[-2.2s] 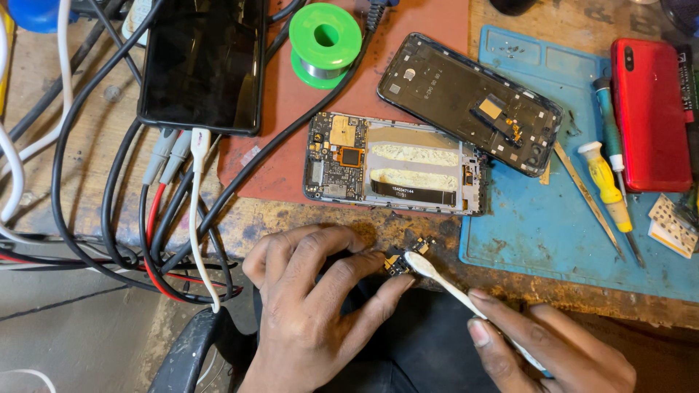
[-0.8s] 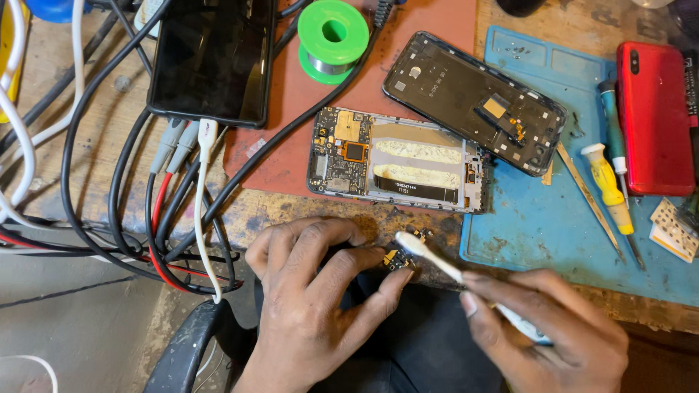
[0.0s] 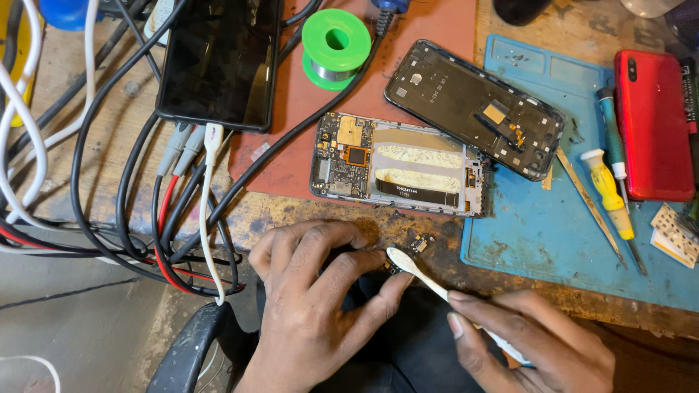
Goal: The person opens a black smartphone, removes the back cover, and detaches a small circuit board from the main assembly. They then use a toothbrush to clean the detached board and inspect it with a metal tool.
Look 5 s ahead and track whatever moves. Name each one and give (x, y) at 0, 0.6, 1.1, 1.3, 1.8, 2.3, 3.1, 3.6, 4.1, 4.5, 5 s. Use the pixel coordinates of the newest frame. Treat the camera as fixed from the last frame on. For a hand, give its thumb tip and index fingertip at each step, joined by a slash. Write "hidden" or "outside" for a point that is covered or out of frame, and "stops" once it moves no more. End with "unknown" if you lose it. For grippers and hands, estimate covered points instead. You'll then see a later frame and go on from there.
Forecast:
white and blue toothbrush: (460, 305) (476, 293) (465, 299) (465, 306) (467, 326) (468, 335) (474, 288) (536, 310) (499, 304) (517, 322) (524, 326)
small black circuit board: (408, 254) (408, 260) (405, 261) (402, 267) (398, 291) (399, 301) (415, 252) (425, 250) (429, 261) (418, 272) (416, 272)
left hand: (401, 282)/(376, 256) (405, 282)/(381, 257) (401, 286)/(375, 260) (398, 294)/(371, 267) (398, 316)/(362, 292) (401, 323)/(363, 301) (410, 277)/(386, 248) (419, 269)/(392, 255) (422, 278)/(404, 252) (408, 288)/(391, 260) (406, 293)/(390, 269)
right hand: (459, 313)/(467, 284) (475, 305)/(482, 275) (460, 313)/(470, 287) (458, 317)/(469, 287) (459, 335)/(472, 305) (460, 340)/(473, 312) (465, 300)/(482, 278) (521, 315)/(542, 285) (487, 314)/(498, 283) (492, 324)/(503, 294) (493, 324)/(512, 289)

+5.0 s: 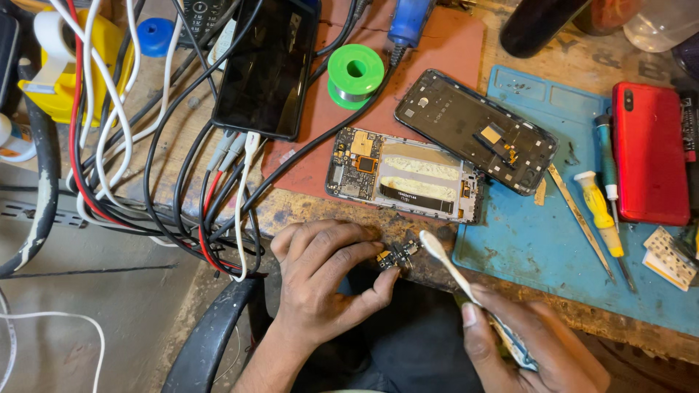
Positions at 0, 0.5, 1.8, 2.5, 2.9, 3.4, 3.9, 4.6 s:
white and blue toothbrush: (477, 299) (463, 299) (550, 243) (543, 244) stops
right hand: (461, 303)/(476, 274) (451, 307)/(465, 280) (542, 276)/(560, 255) (449, 278)/(457, 234) (452, 275)/(455, 233) (456, 266)/(466, 241) (447, 266)/(459, 256) (535, 251)/(570, 229)

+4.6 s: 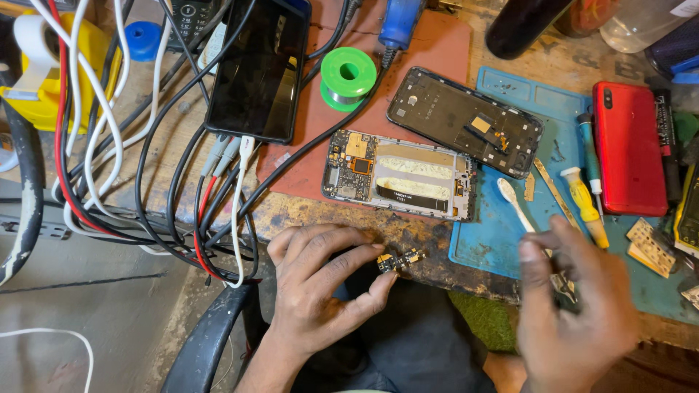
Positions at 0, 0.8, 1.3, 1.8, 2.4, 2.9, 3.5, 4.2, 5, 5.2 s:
small black circuit board: (401, 260) (403, 254) (402, 253) (401, 252) (403, 253) (405, 254) (402, 253) (399, 251) (391, 230) (389, 228)
metal tweezers: (564, 207) (564, 207) (564, 207) (564, 207) (564, 207) (564, 207) (593, 199) (552, 288) (480, 307) (470, 307)
left hand: (388, 277)/(376, 248) (387, 271)/(381, 232) (388, 272)/(379, 231) (387, 270)/(381, 228) (388, 270)/(380, 232) (390, 271)/(382, 234) (390, 271)/(379, 234) (389, 270)/(376, 236) (379, 243)/(365, 231) (379, 248)/(367, 225)
right hand: (530, 245)/(562, 223) (421, 265)/(445, 220) (419, 265)/(440, 221) (418, 264)/(438, 219) (563, 268)/(571, 217) (599, 250)/(619, 234) (600, 241)/(630, 219) (491, 259)/(502, 244) (451, 278)/(461, 259) (433, 277)/(447, 264)

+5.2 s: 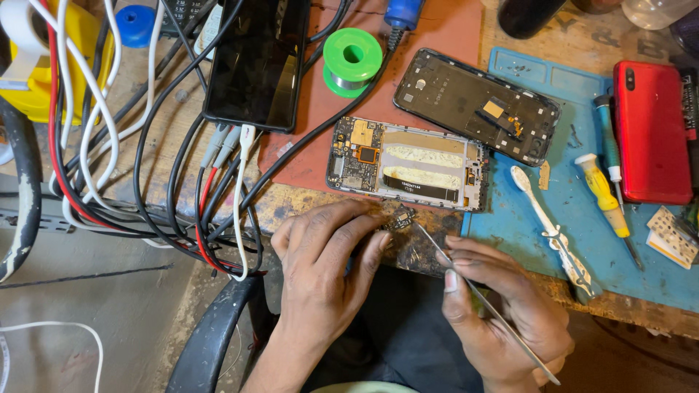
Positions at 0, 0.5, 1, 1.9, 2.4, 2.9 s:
small black circuit board: (399, 221) (396, 233) (394, 235) (394, 237) (397, 241) (402, 240)
metal tweezers: (487, 305) (459, 298) (449, 302) (481, 283) (505, 279) (504, 265)
left hand: (388, 242)/(376, 217) (392, 263)/(377, 226) (389, 264)/(373, 227) (390, 265)/(377, 227) (390, 266)/(385, 232) (390, 266)/(388, 232)
right hand: (445, 271)/(460, 258) (419, 270)/(435, 254) (419, 275)/(430, 259) (441, 268)/(452, 251) (443, 260)/(460, 252) (438, 258)/(463, 243)

